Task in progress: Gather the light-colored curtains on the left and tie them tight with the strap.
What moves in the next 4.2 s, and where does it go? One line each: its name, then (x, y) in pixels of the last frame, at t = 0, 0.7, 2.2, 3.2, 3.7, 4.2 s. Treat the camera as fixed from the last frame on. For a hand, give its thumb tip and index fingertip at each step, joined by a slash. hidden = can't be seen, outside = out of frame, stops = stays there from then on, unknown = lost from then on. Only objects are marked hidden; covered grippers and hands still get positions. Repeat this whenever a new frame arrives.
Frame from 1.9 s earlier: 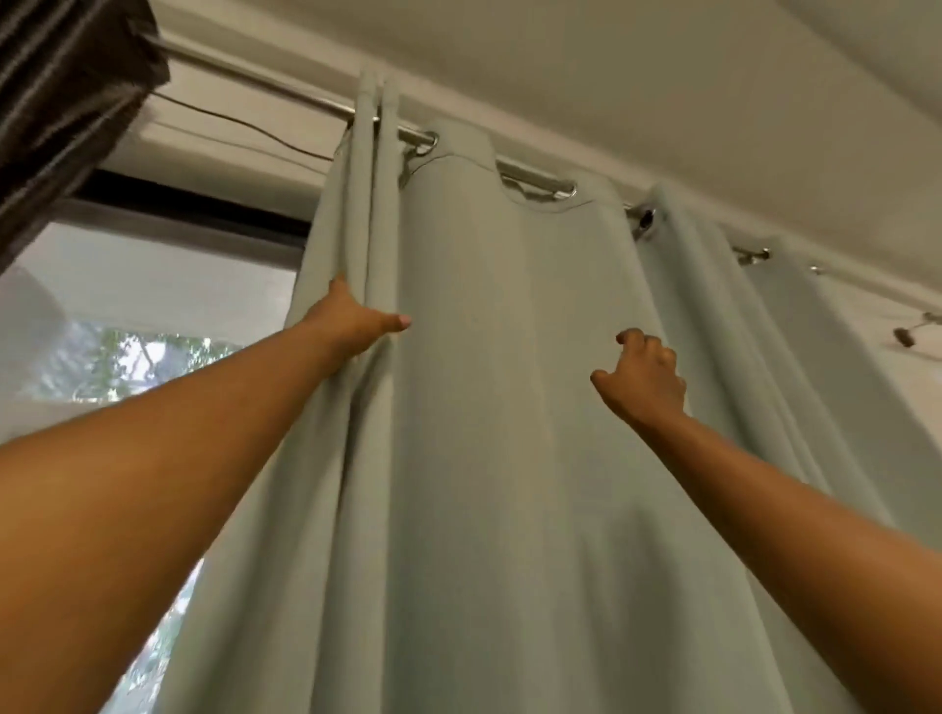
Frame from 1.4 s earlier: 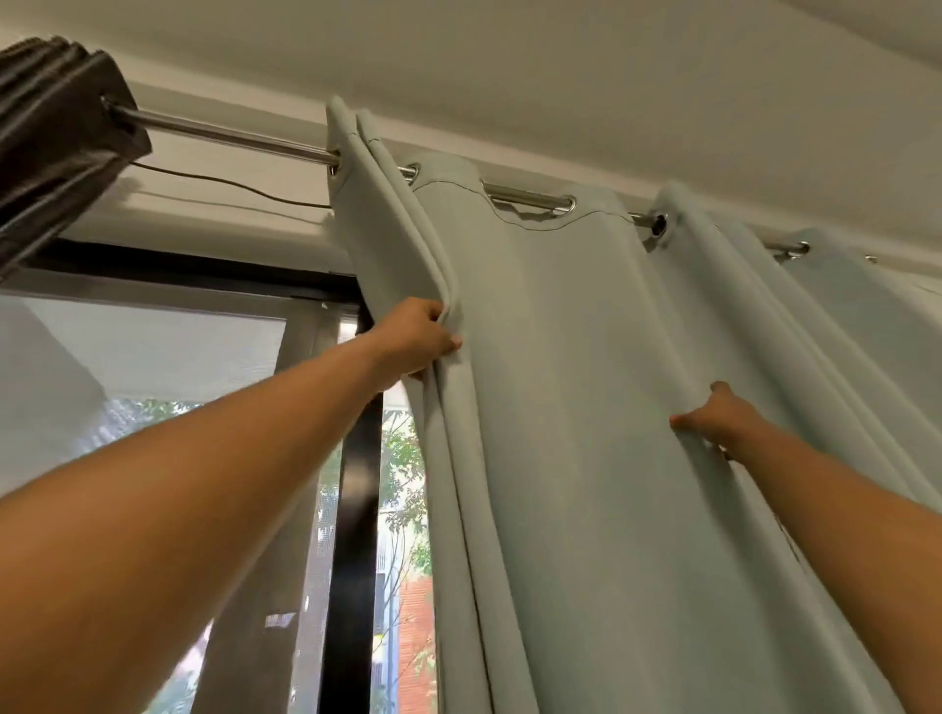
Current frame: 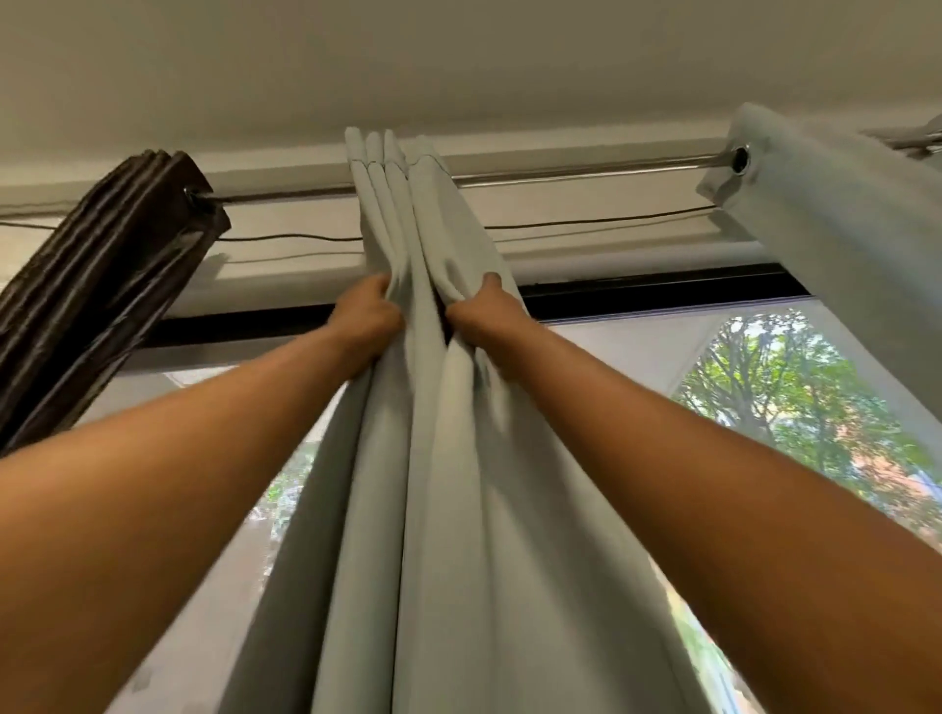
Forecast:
light grey-green curtain panel: (449, 486) (477, 528) outside outside hidden hidden
left hand: (408, 323)/(413, 291) (458, 362)/(460, 320) unknown
right hand: (447, 309)/(484, 279) (476, 369)/(467, 334) unknown

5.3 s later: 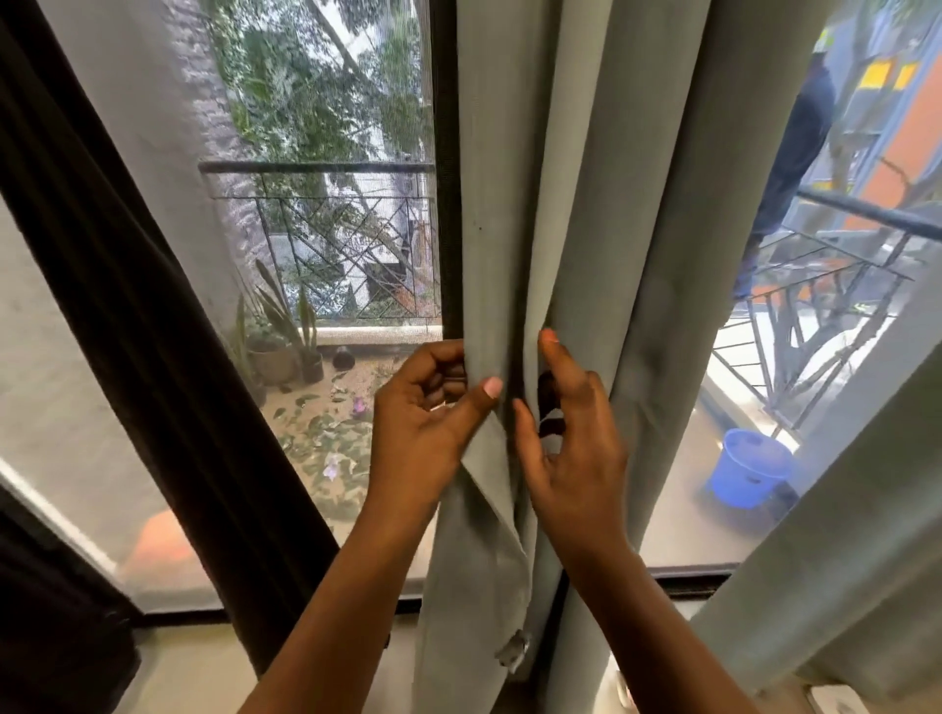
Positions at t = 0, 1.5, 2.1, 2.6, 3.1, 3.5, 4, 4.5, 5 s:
light grey-green curtain panel: (581, 294) (579, 292) (589, 297) (592, 292) (601, 298) (596, 294) (586, 286) (598, 289) (613, 293)
light fabric tie-back strap: (496, 530) (463, 514) (484, 504) (458, 560) (495, 639) (529, 655) (493, 597) (501, 606) (524, 622)
left hand: (500, 380)/(485, 352) (474, 370)/(463, 362) (518, 414)/(505, 368) (500, 418)/(472, 367) (495, 402)/(502, 390) (515, 392)/(485, 342) (464, 388)/(457, 362) (504, 399)/(487, 377) (527, 411)/(518, 387)
right hand: (517, 399)/(550, 333) (496, 423)/(493, 429) (474, 502)/(469, 454) (586, 383)/(625, 346) (518, 441)/(515, 384) (504, 467)/(499, 408) (581, 378)/(641, 330) (558, 425)/(574, 394) (544, 437)/(550, 399)

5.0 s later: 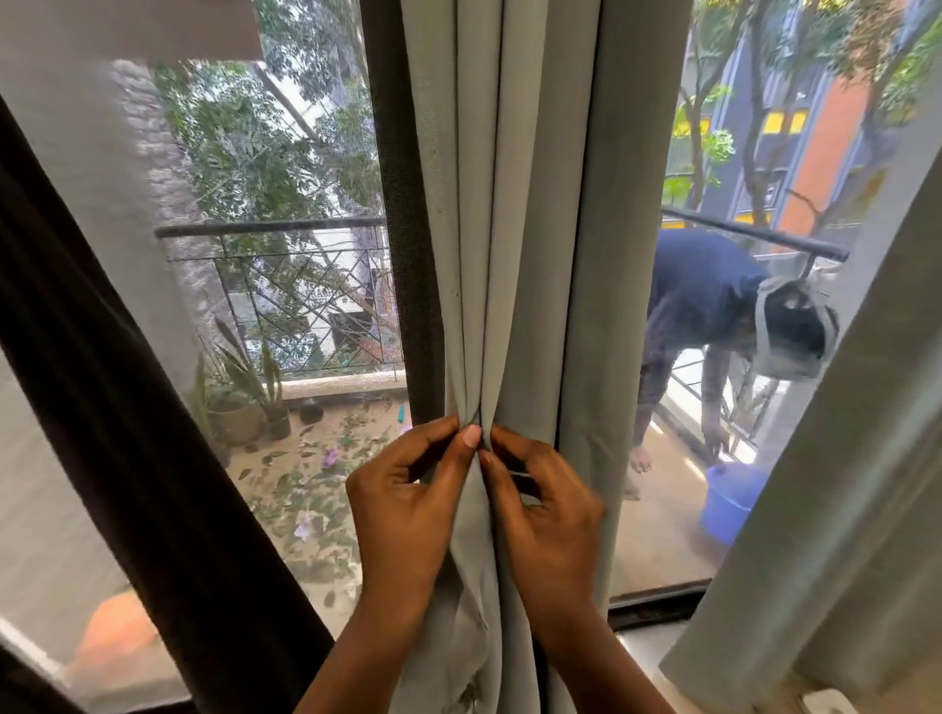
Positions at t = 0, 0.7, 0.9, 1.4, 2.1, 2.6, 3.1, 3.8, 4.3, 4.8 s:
light grey-green curtain panel: (537, 324) (524, 305) (521, 305) (541, 317) (543, 333) (551, 330) (558, 323) (515, 323) (522, 323) (508, 315)
light fabric tie-back strap: (468, 604) (454, 559) (443, 554) (465, 586) (475, 615) (497, 588) (444, 576) (494, 592) (497, 582) (493, 568)
left hand: (474, 432)/(465, 412) (427, 394)/(419, 384) (419, 392)/(414, 383) (471, 423)/(458, 405) (483, 440)/(469, 405) (492, 425)/(477, 406) (428, 416)/(423, 398) (482, 427)/(480, 412) (493, 429)/(490, 426) (491, 404)/(486, 410)
right hand: (492, 455)/(494, 421) (538, 378)/(566, 348) (530, 377)/(538, 364) (503, 447)/(507, 427) (498, 458)/(503, 418) (499, 461)/(488, 415) (622, 407)/(722, 353) (504, 454)/(498, 406) (508, 446)/(500, 403) (520, 443)/(489, 412)

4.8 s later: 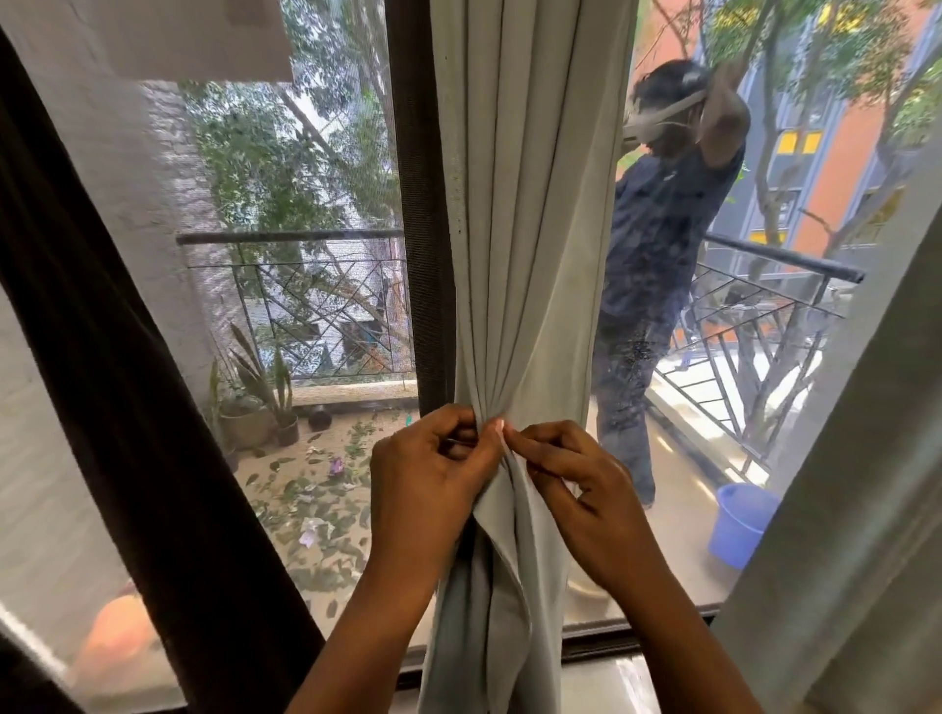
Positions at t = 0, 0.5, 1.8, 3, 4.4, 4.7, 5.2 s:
light grey-green curtain panel: (523, 331) (517, 329) (505, 340) (510, 352) (482, 340) (471, 332) (483, 333)
light fabric tie-back strap: (503, 581) (469, 579) (467, 602) (453, 634) (456, 584) (422, 585) (403, 582)
left hand: (504, 419)/(499, 424) (472, 424)/(463, 422) (480, 439)/(481, 428) (477, 449)/(476, 430) (486, 434)/(469, 423) (457, 419)/(452, 413) (434, 419)/(435, 400)
right hand: (532, 458)/(502, 427) (564, 387)/(587, 364) (500, 470)/(486, 441) (554, 449)/(557, 459) (481, 471)/(464, 434) (526, 446)/(504, 416) (538, 399)/(546, 396)

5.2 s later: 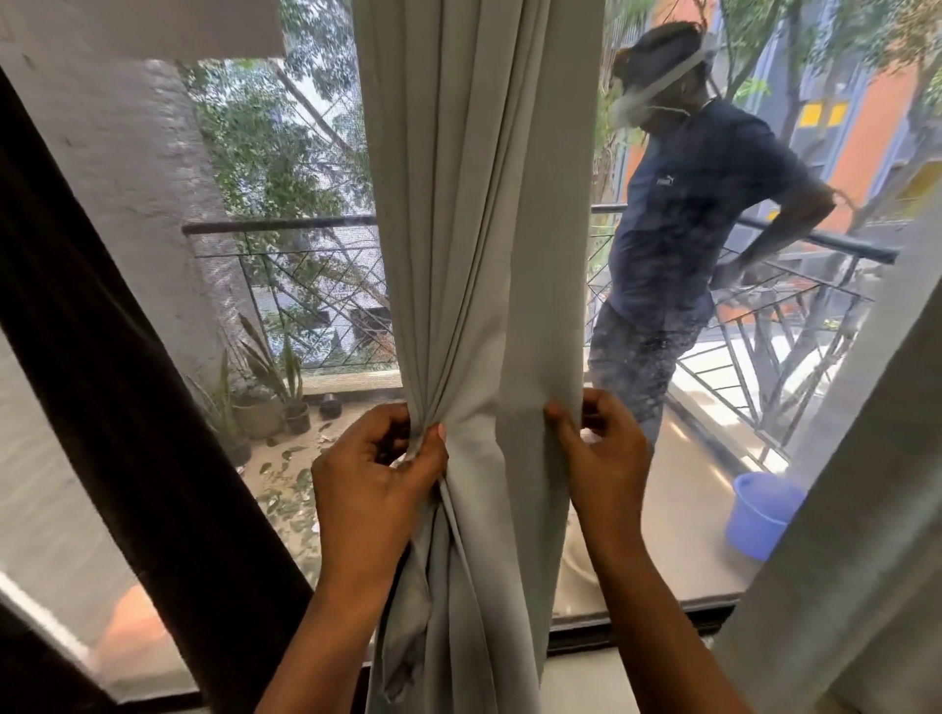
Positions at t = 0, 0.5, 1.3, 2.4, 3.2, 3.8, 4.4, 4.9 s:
light grey-green curtain panel: (493, 331) (493, 353) (496, 348) (472, 317) (553, 339) (528, 341) (543, 329) (560, 321)
light fabric tie-back strap: (408, 611) (444, 637) (446, 645) (454, 604) hidden hidden hidden hidden
left hand: (441, 428)/(442, 409) (484, 460)/(478, 438) (487, 454)/(484, 449) (457, 402)/(448, 411) (558, 438)/(557, 430) (509, 446)/(518, 428) (528, 457)/(577, 395) (550, 427)/(554, 390)
right hand: (553, 401)/(562, 398) (508, 464)/(505, 431) (510, 472)/(499, 450) (516, 385)/(519, 381) (570, 438)/(598, 438) (587, 469)/(599, 470) (602, 441)/(568, 416) (582, 438)/(616, 415)

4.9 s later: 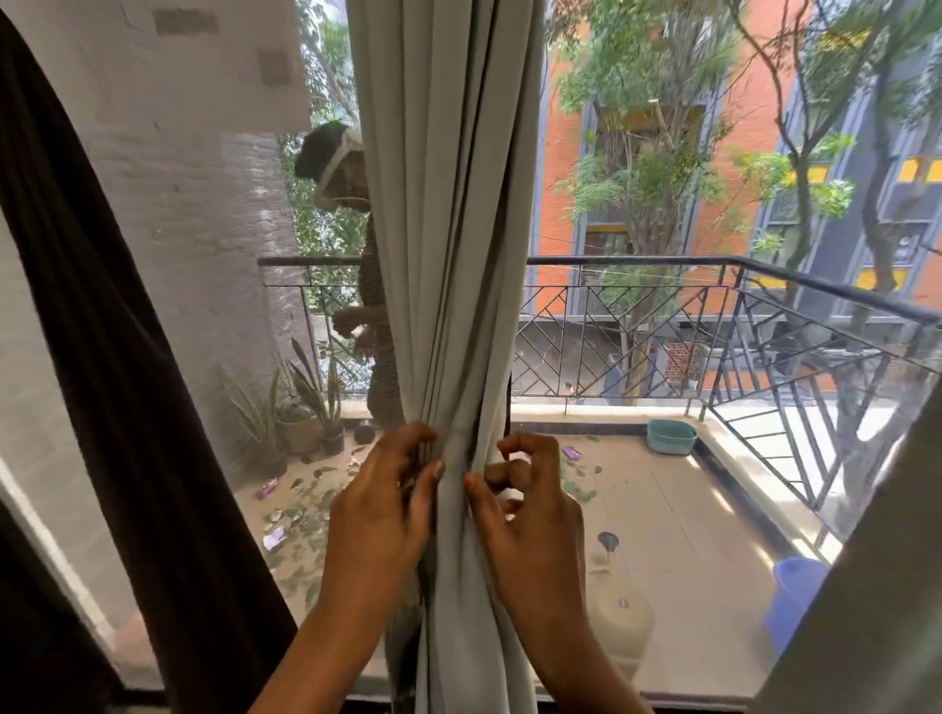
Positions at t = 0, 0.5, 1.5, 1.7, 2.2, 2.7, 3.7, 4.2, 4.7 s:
light grey-green curtain panel: (456, 361) (462, 367) (420, 360) (426, 362) (451, 362) (451, 371) (434, 358) (433, 359) (443, 365)
light fabric tie-back strap: hidden (423, 613) hidden hidden (430, 594) (444, 586) (489, 640) (496, 629) (531, 608)
left hand: (441, 457)/(439, 422) (459, 462)/(449, 444) (411, 448)/(413, 449) (431, 441)/(427, 444) (450, 460)/(441, 461) (432, 454)/(441, 451) (447, 433)/(445, 417) (436, 437)/(440, 416) (448, 438)/(447, 422)
right hand: (470, 471)/(496, 451) (468, 471)/(463, 458) (445, 495)/(468, 437) (438, 472)/(451, 445) (450, 479)/(455, 479) (456, 479)/(461, 467) (446, 501)/(435, 457) (455, 502)/(461, 503) (461, 538)/(472, 492)

